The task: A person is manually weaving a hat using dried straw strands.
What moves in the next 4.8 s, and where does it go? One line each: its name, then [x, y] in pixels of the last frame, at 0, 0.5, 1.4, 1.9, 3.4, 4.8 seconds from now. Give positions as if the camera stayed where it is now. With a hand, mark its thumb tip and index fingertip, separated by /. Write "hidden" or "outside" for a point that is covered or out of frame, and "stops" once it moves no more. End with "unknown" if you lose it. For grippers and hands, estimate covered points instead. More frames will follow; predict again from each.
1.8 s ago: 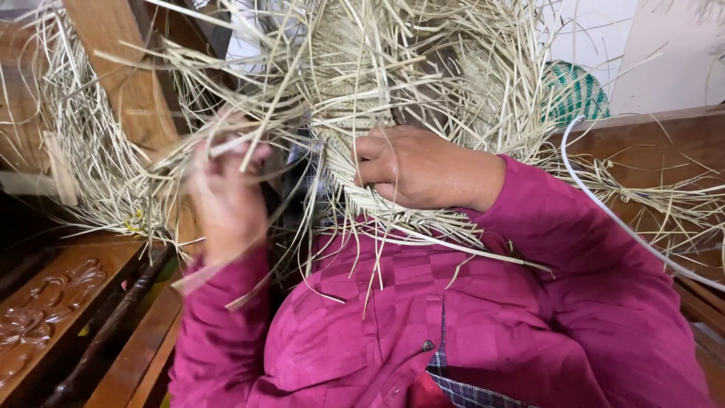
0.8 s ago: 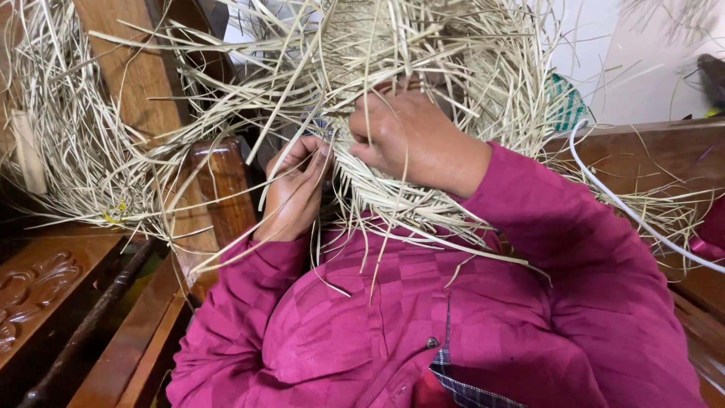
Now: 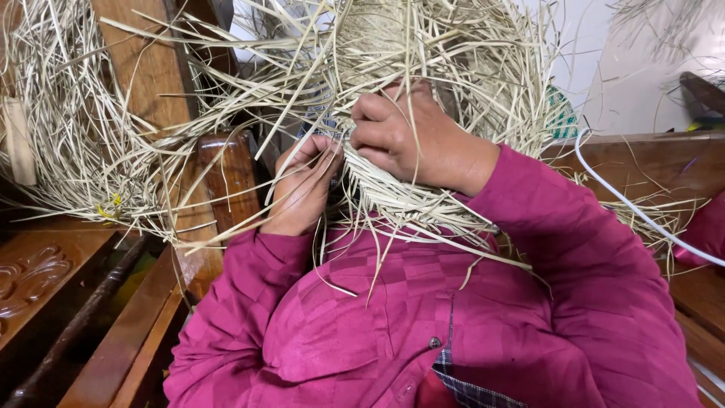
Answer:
left hand: [345, 143]/[344, 149] [341, 146]/[346, 150] [337, 142]/[340, 145] [340, 145]/[346, 146] [340, 125]/[338, 128] [342, 125]/[345, 131]
right hand: [357, 151]/[359, 146] [350, 147]/[341, 148] [356, 163]/[350, 154] [331, 143]/[313, 122] [470, 144]/[472, 141] outside

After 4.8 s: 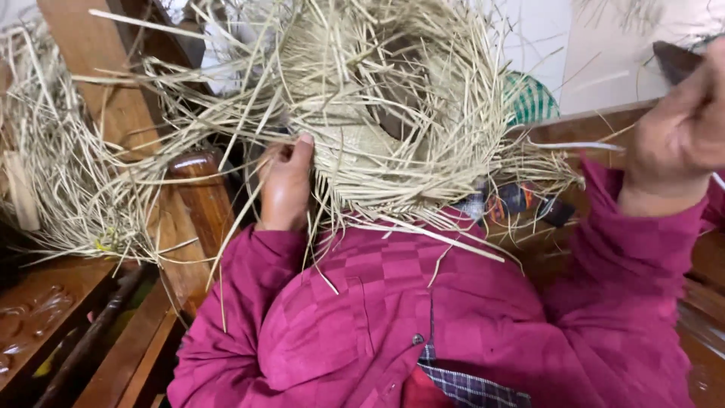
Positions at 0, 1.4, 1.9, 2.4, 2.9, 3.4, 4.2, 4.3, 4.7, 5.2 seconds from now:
partly woven straw hat: [397, 108] [390, 105] [391, 102] [389, 102] [383, 110] [383, 108] [386, 112] stops
left hand: [305, 137]/[309, 142] [324, 143]/[322, 149] [322, 150]/[322, 148] [311, 147]/[315, 160] [306, 155]/[307, 152] [299, 155]/[310, 153] [307, 149]/[313, 151] stops
right hand: [687, 69]/[675, 62] [355, 166]/[343, 161] [312, 150]/[321, 144] [304, 227]/[293, 219] [316, 203]/[286, 208] [287, 152]/[290, 146] [327, 176]/[333, 177] [331, 162]/[331, 167] [327, 157]/[336, 159] [287, 146]/[266, 131]

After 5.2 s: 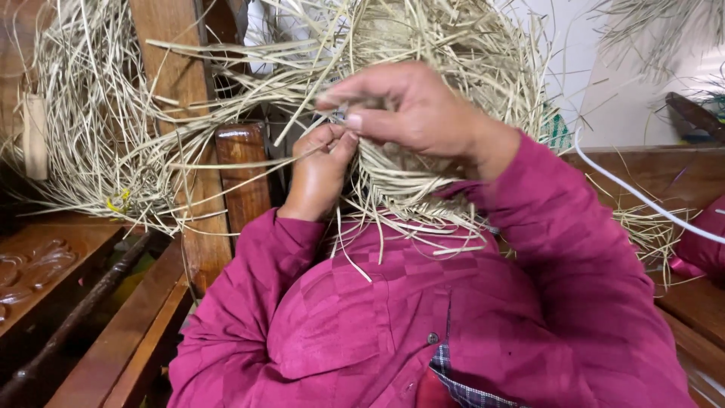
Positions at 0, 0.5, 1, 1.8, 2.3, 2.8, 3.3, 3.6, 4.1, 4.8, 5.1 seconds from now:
left hand: [357, 129]/[359, 135] [356, 129]/[361, 129] [357, 129]/[361, 135] [358, 125]/[358, 129] [354, 127]/[353, 124] [355, 127]/[354, 123] [358, 128]/[357, 122] [357, 129]/[359, 119] [359, 125]/[356, 117] [356, 116]/[359, 119] [351, 113]/[350, 128]
right hand: [348, 123]/[327, 104] [360, 128]/[353, 130] [342, 125]/[344, 126] [374, 148]/[374, 146] [379, 127]/[390, 122] [377, 121]/[385, 118] [359, 120]/[367, 117] [348, 133]/[343, 127] [373, 126]/[369, 129] [354, 136]/[358, 136] [334, 191]/[325, 192]

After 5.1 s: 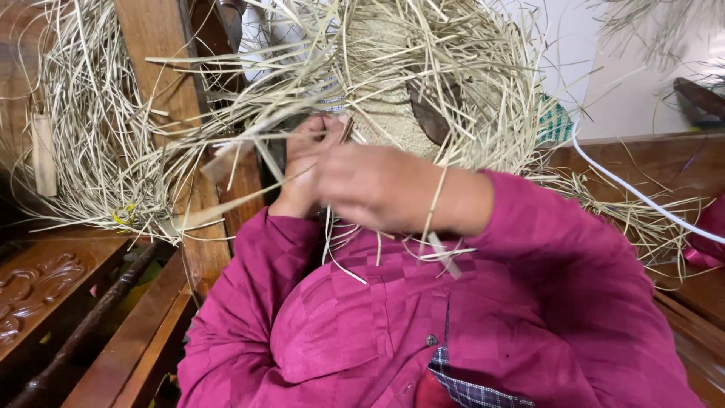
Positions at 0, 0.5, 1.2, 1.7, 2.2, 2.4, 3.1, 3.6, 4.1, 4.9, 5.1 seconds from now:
right hand: [324, 198]/[316, 198] [329, 217]/[307, 222] [345, 132]/[340, 127] [356, 141]/[360, 136] [354, 130]/[353, 132] [360, 129]/[356, 133] [364, 134]/[357, 138] [353, 128]/[349, 124] [345, 119]/[338, 116] [356, 127]/[340, 116] [345, 122]/[339, 120]

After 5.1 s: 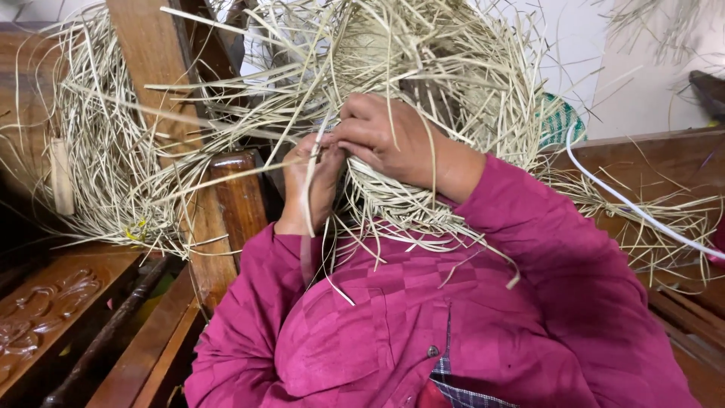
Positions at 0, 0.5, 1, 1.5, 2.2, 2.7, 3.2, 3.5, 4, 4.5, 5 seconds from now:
right hand: [341, 140]/[335, 138] [320, 207]/[319, 202] [350, 180]/[329, 172] [348, 142]/[342, 134] [329, 189]/[315, 193] [354, 139]/[348, 132] [344, 143]/[339, 137] [345, 138]/[334, 136] [348, 131]/[351, 127] [352, 135]/[363, 126] [351, 139]/[355, 131]

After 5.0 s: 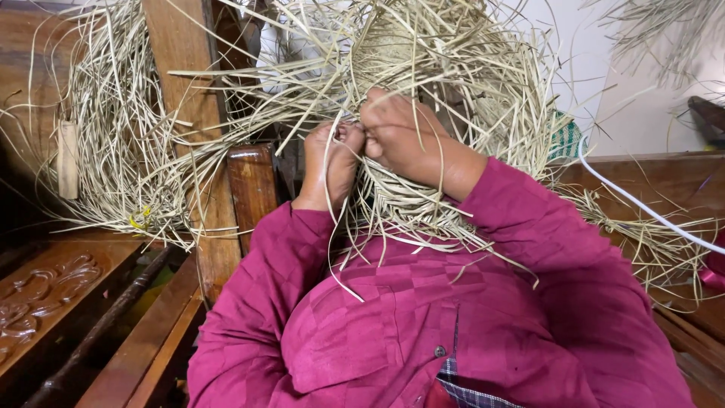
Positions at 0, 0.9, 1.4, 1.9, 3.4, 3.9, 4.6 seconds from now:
partly woven straw hat: [449, 119] [450, 117] [448, 119] [449, 119] [444, 102] [446, 103] [452, 104]
left hand: [364, 128]/[361, 140] [351, 133]/[355, 140] [355, 133]/[357, 145] [358, 134]/[358, 140] [354, 135]/[359, 137] [358, 131]/[347, 130] [363, 136]/[344, 127]
right hand: [366, 138]/[371, 131] [386, 133]/[381, 131] [363, 135]/[353, 134] [380, 146]/[363, 144] [356, 140]/[354, 135] [371, 131]/[362, 123] [372, 122]/[370, 126]

